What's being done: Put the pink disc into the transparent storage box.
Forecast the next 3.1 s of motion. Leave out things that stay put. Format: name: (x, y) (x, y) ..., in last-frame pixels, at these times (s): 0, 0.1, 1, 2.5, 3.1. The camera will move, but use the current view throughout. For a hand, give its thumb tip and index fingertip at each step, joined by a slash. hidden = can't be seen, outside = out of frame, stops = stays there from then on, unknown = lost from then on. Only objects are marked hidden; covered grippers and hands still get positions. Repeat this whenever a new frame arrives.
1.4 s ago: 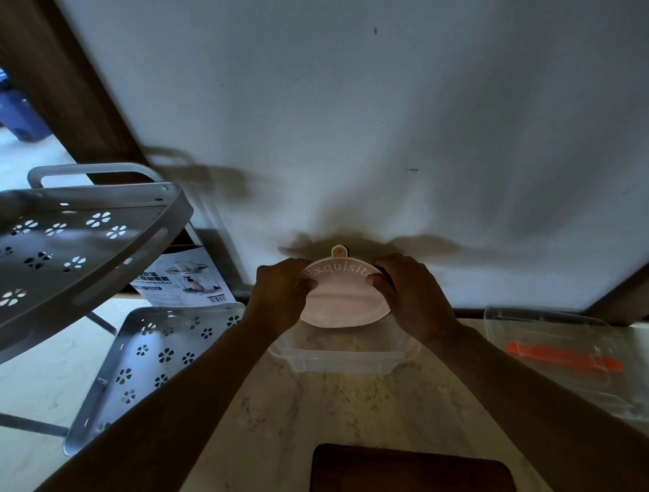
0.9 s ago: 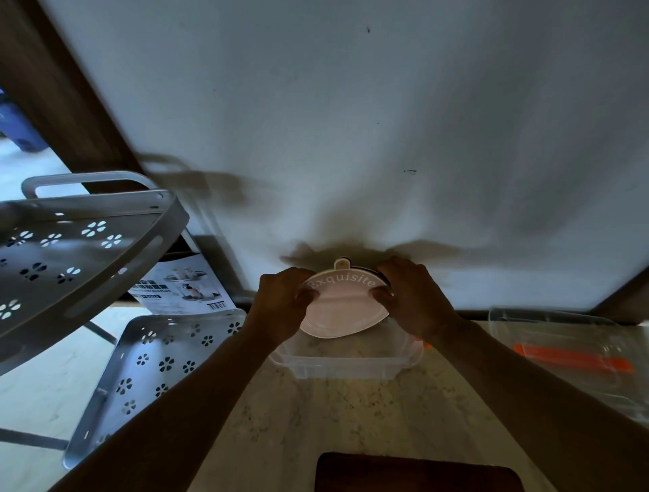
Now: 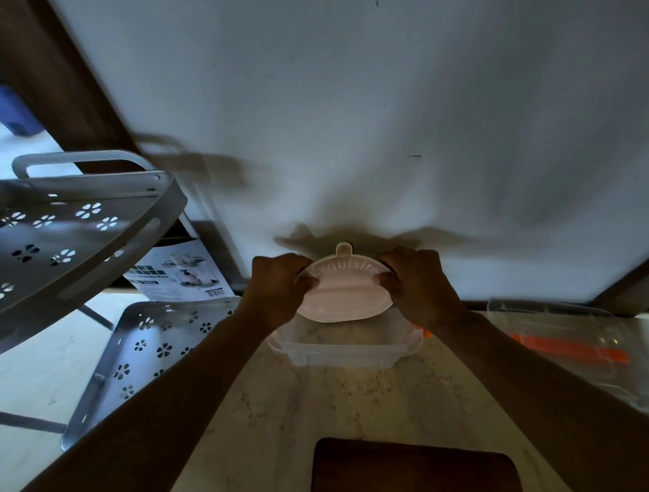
left hand: (314, 273)/(315, 266) (311, 273)/(312, 267) (309, 280)/(314, 272) (310, 265)/(311, 254) (318, 266)/(310, 247)

